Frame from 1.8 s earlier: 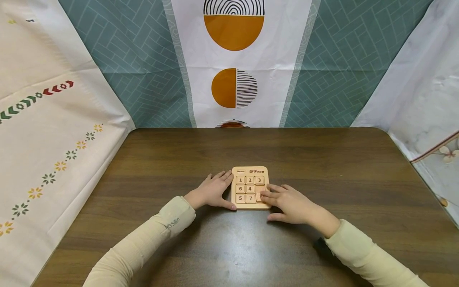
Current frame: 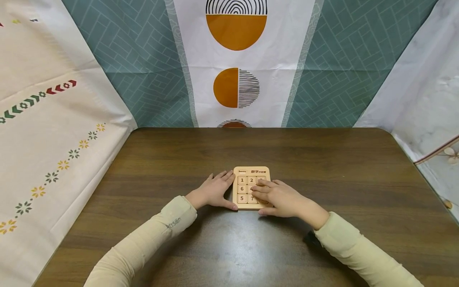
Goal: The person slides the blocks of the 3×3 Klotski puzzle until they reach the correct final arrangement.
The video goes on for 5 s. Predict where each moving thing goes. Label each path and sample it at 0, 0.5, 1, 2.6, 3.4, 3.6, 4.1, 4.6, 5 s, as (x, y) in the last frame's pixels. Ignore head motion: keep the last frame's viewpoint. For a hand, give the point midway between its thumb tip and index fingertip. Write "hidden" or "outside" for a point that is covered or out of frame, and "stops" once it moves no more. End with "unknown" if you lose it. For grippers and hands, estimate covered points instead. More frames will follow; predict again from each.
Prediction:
wooden number 5 tile: (242, 199) (242, 199) (242, 199) (243, 198) (252, 198) hidden hidden hidden (252, 199)
wooden number 6 tile: (242, 189) (242, 189) (242, 189) (242, 189) (242, 189) (242, 189) (242, 192) (243, 198) (242, 199)
right hand: (253, 203) (260, 207) (259, 199) (247, 215) (252, 210) (247, 205) (243, 206) (245, 213) (249, 206)

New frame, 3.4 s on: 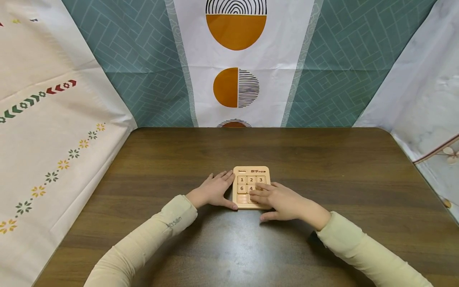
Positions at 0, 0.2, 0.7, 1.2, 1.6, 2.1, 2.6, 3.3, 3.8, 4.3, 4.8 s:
wooden number 6 tile: (242, 188) (242, 189) (242, 191) (242, 197) (242, 198) (242, 198) (242, 198) (242, 198) (242, 198) (242, 198) (250, 199)
right hand: (252, 209) (247, 204) (243, 206) (244, 212) (249, 206) (250, 202) (243, 203) (254, 211) (253, 203) (246, 208) (252, 211)

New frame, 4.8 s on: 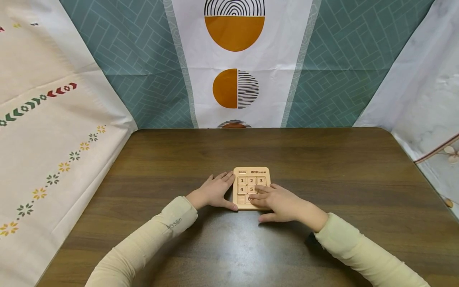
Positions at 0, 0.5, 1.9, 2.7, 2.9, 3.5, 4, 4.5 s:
wooden number 5 tile: (252, 190) (252, 190) (249, 190) (242, 189) stops
wooden number 6 tile: (250, 199) (252, 199) (252, 199) (252, 199) (252, 195) (252, 189) stops
wooden number 7 tile: (261, 199) (261, 199) (261, 199) (261, 199) (261, 199) (261, 199) (257, 199) (252, 199)
right hand: (252, 212) (251, 207) (248, 203) (253, 210) (253, 207) (259, 206) (254, 211) (256, 205)

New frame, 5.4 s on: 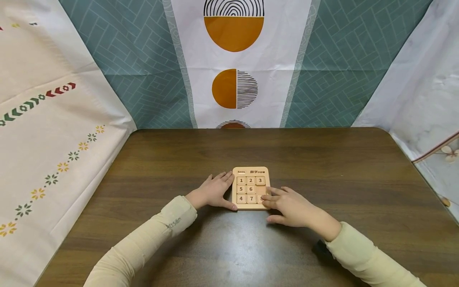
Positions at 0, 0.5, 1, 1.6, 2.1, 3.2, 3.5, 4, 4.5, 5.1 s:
wooden number 5 tile: (241, 189) (241, 189) (241, 189) (241, 189) (241, 190) (250, 190) stops
wooden number 6 tile: (251, 189) (251, 189) (254, 189) (261, 189) hidden hidden hidden hidden hidden (260, 189)
right hand: (262, 211) (250, 199) (254, 200) (261, 201) (245, 202) (250, 204) (245, 211) (243, 206) (243, 202) (253, 211)

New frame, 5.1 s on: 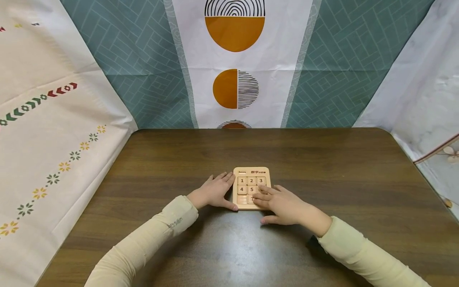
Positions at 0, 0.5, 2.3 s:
wooden number 7 tile: (252, 199) (250, 199) (242, 199)

